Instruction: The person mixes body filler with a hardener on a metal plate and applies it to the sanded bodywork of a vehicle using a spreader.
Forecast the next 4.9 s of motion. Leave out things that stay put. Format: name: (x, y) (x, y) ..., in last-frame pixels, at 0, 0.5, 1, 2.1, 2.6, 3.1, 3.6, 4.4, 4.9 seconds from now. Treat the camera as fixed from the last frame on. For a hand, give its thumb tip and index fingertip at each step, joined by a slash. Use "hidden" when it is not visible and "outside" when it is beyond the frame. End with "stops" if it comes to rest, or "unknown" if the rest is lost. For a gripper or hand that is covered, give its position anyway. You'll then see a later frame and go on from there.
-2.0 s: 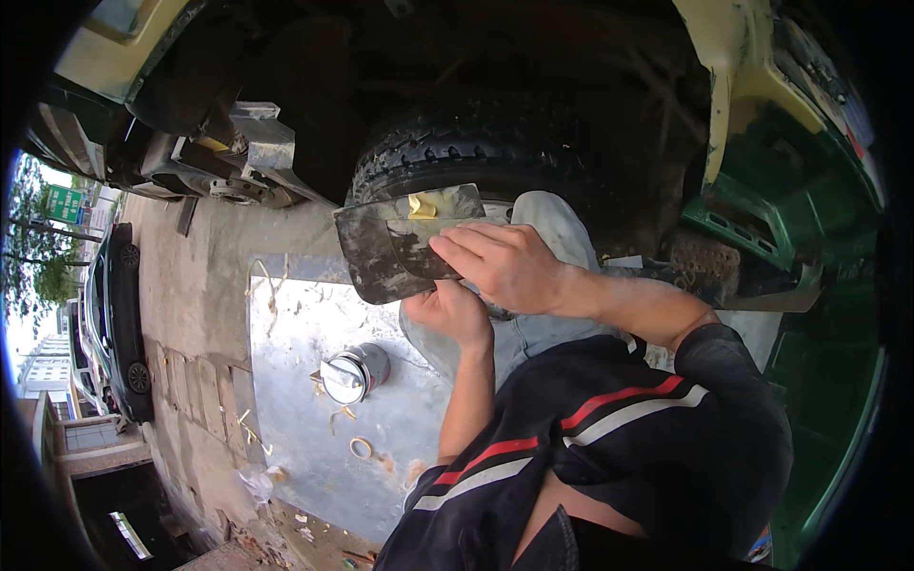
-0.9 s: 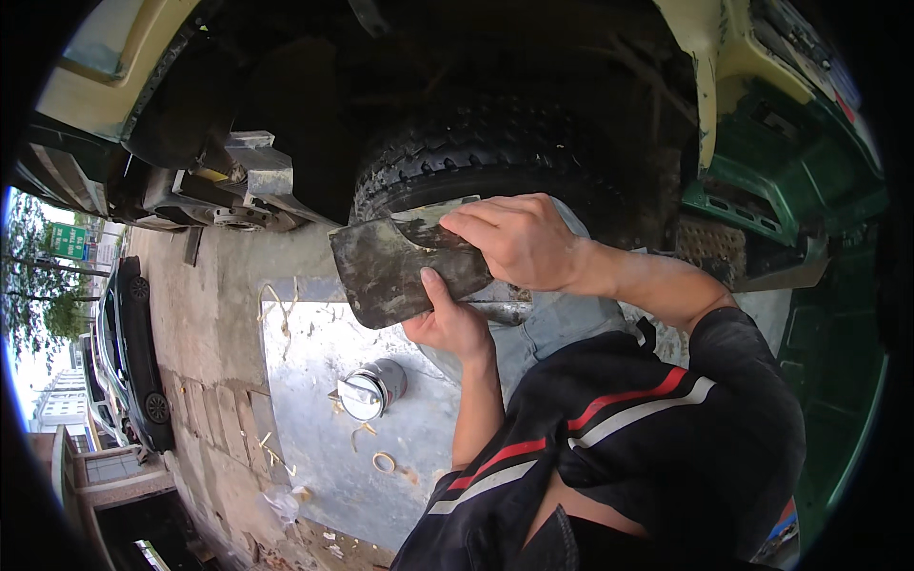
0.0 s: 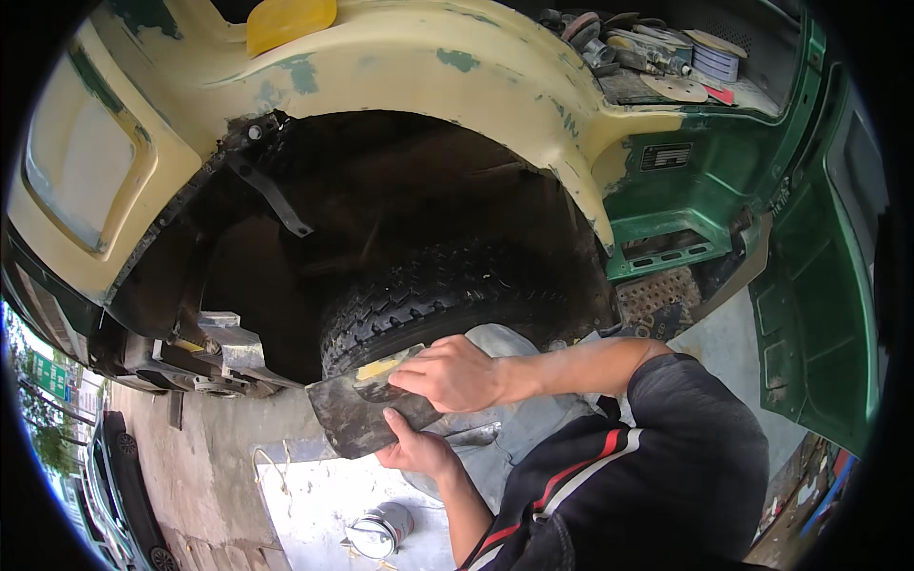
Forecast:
rectangular metal mixing plate: (368, 405) (390, 406) (353, 419) (371, 416) (374, 423) (355, 422) (350, 427) (380, 407) (345, 410)
curved metal scraper: (400, 380) (415, 373) (429, 339) (410, 380) (396, 362) (388, 401) (386, 405) (382, 383) (447, 315)
left hand: (391, 412)/(375, 401) (394, 408)/(376, 391) (371, 429)/(348, 420) (389, 423)/(362, 409) (397, 417)/(377, 412) (386, 418)/(377, 410) (381, 423)/(368, 413) (392, 411)/(369, 393) (362, 425)/(343, 414)
right hand: (422, 392)/(401, 382) (455, 366)/(414, 375) (446, 304)/(431, 308) (453, 368)/(413, 382) (411, 369)/(402, 354) (417, 410)/(392, 393) (415, 396)/(389, 385) (426, 387)/(389, 388) (457, 300)/(443, 299)

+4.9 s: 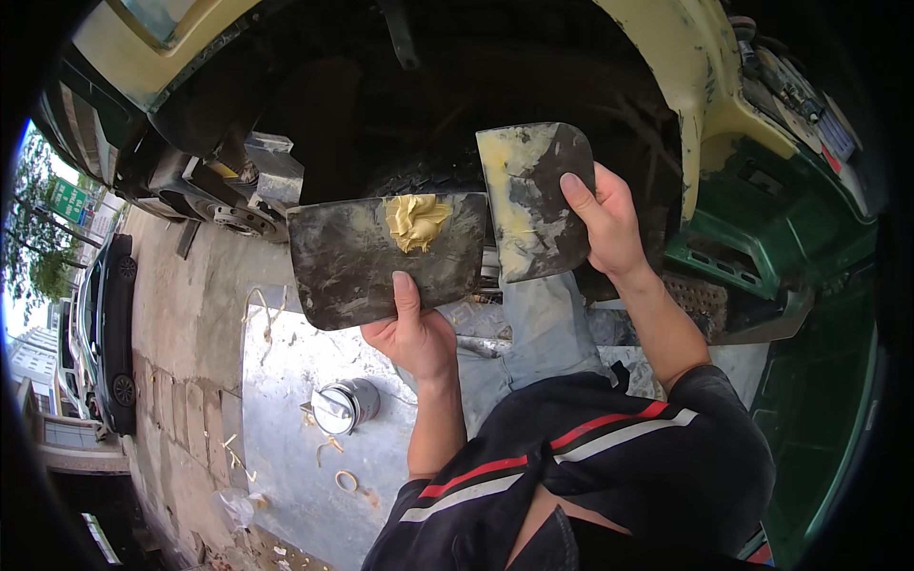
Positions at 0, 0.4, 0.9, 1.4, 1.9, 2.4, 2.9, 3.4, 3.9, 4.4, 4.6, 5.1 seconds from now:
rectangular metal mixing plate: (387, 257) (407, 273) (414, 271) (426, 273) (397, 264) (390, 264) (397, 246) (426, 250) (412, 257) (425, 254) (430, 258) (447, 256)
curved metal scraper: (536, 198) (472, 240) (482, 246) (484, 223) (454, 259) (454, 250) (459, 246) (518, 225) (518, 216) (494, 226) (546, 160) (532, 232)
left hand: (400, 279)/(383, 261) (424, 303)/(419, 280) (421, 278)/(401, 257) (450, 278)/(434, 265) (428, 275)/(424, 263) (417, 276)/(403, 266) (419, 261)/(410, 258) (421, 261)/(411, 235) (439, 271)/(425, 259) (450, 283)/(452, 268) (419, 271)/(416, 252) (445, 266)/(426, 241)
right hand: (552, 187)/(536, 181) (492, 210)/(473, 206) (533, 256)/(491, 248) (497, 230)/(488, 212) (485, 283)/(463, 256) (472, 272)/(471, 257) (480, 259)/(479, 242) (552, 249)/(533, 229) (541, 195)/(527, 190) (514, 197)/(498, 194) (559, 182)/(547, 166) (576, 248)/(542, 231)

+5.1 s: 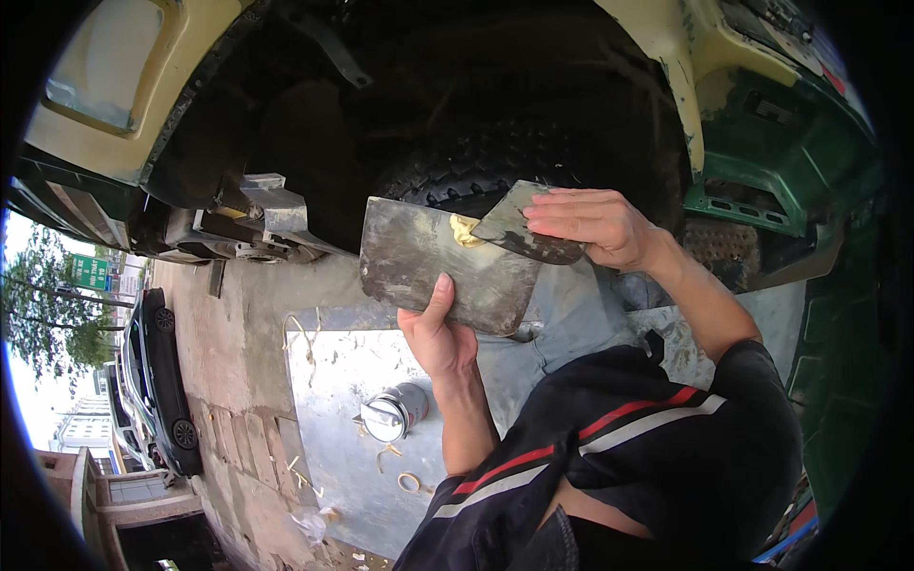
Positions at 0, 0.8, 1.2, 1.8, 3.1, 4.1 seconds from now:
rectangular metal mixing plate: (447, 266) (464, 263) (428, 280) (417, 271) (445, 266) (435, 280)
curved metal scraper: (528, 226) (530, 228) (489, 215) (458, 265) (502, 231) (486, 179)
left hand: (446, 277)/(423, 254) (456, 279)/(434, 250) (457, 281)/(444, 265) (459, 281)/(456, 268) (448, 276)/(429, 248) (407, 299)/(415, 276)
right hand: (580, 231)/(537, 224) (536, 214)/(528, 210) (507, 230)/(497, 212) (495, 299)/(476, 271) (548, 247)/(509, 236) (512, 169)/(497, 167)

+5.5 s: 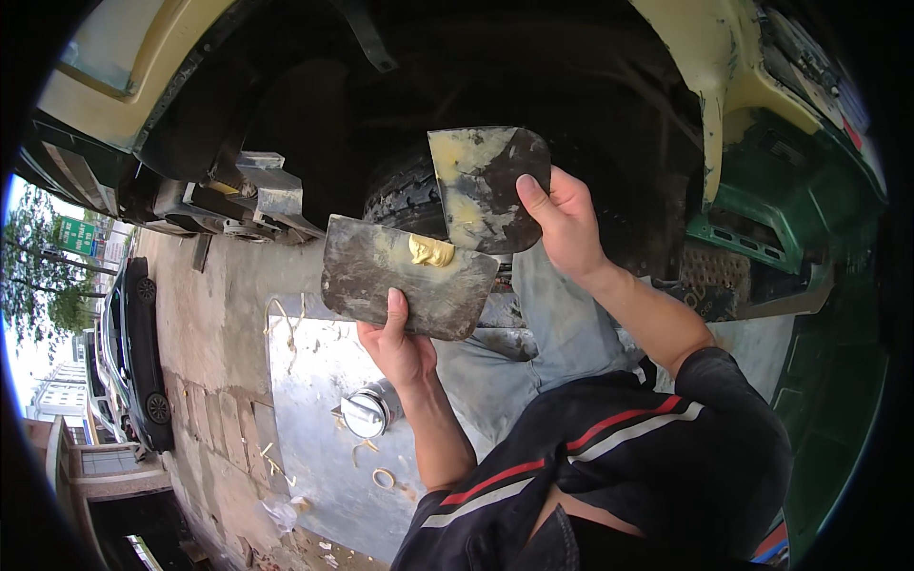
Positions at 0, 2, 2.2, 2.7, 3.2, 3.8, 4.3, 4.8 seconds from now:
rectangular metal mixing plate: (408, 277) hidden (29, 208) hidden hidden hidden hidden hidden
curved metal scraper: (490, 188) hidden (81, 97) (93, 45) hidden hidden hidden hidden
yellow plastic spreader: hidden hidden hidden outside (542, 488) hidden hidden hidden

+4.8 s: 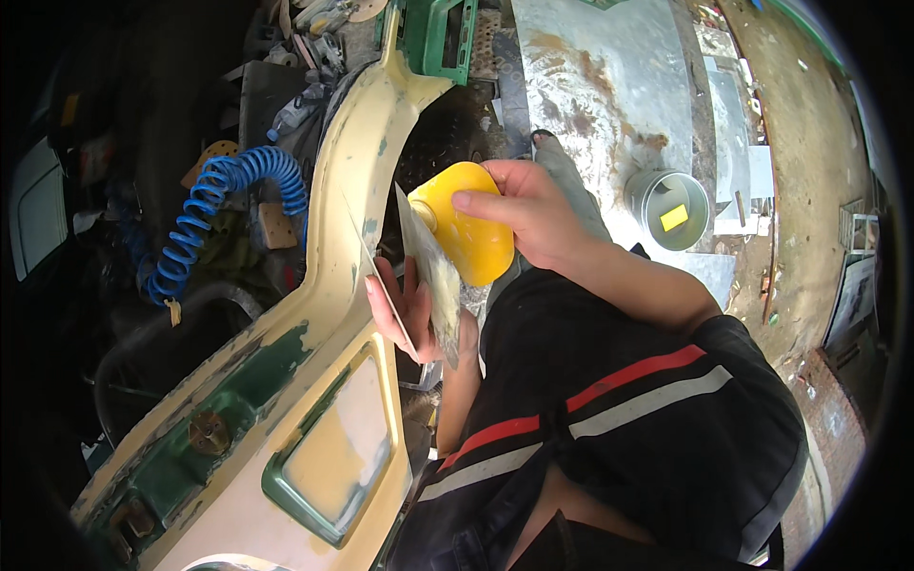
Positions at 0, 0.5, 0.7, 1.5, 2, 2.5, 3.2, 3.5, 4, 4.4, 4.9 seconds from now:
rectangular metal mixing plate: (431, 278) (393, 263) (382, 254) (361, 262) (362, 260) (363, 256) (366, 254) (366, 261) (365, 259) stops
curved metal scraper: (380, 278) (360, 244) (369, 214) (353, 239) (355, 239) (358, 234) stops
yellow plastic spreader: (463, 223) (464, 94) (452, 77) (404, 78) (400, 80) (392, 78) (385, 91) (376, 99) (357, 135) (399, 70) (396, 76)
left hand: (432, 286)/(415, 279) (408, 267)/(389, 264) (390, 263)/(368, 255) (353, 268)/(341, 258) stops
right hand: (460, 201)/(447, 196) (464, 85)/(451, 82) (445, 76)/(443, 73) (401, 79)/(405, 75) (398, 83)/(404, 79) (394, 85)/(394, 77) (395, 101)/(385, 95) (388, 110)/(378, 103) (372, 139)/(365, 134) (403, 77)/(402, 70) (404, 83)/(399, 76)

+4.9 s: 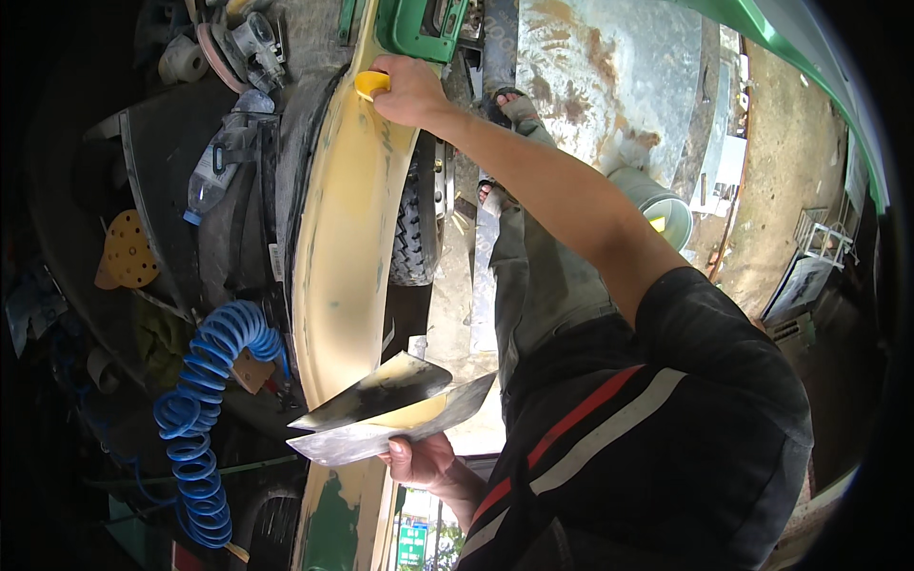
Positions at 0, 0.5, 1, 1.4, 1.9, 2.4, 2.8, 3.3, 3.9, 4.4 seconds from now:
rectangular metal mixing plate: (396, 427) (393, 426) (394, 431) (395, 431) (393, 430) (395, 430) (399, 433) (402, 436) (404, 442) (411, 448)
curved metal scraper: (377, 391) (376, 391) (376, 395) (377, 394) (376, 398) (379, 398) (381, 402) (386, 406) (388, 412) (396, 419)
yellow plastic spreader: (371, 84) (358, 109) (337, 169) (318, 287) (390, 82) (377, 82) (375, 87) (375, 109) (379, 132) (384, 167)
left hand: (393, 448)/(363, 408) (388, 444)/(364, 406) (388, 452)/(365, 412) (389, 451)/(365, 412) (391, 452)/(360, 412) (393, 453)/(362, 411) (397, 456)/(369, 415) (401, 459)/(373, 416) (404, 463)/(371, 423) (411, 472)/(381, 431)
right hand: (381, 94)/(372, 78) (370, 123)/(356, 106) (361, 185)/(339, 169) (342, 299)/(321, 287) (389, 90)/(391, 74) (380, 88)/(376, 79) (382, 90)/(376, 83) (382, 116)/(377, 108) (397, 135)/(383, 130) (397, 172)/(390, 166)

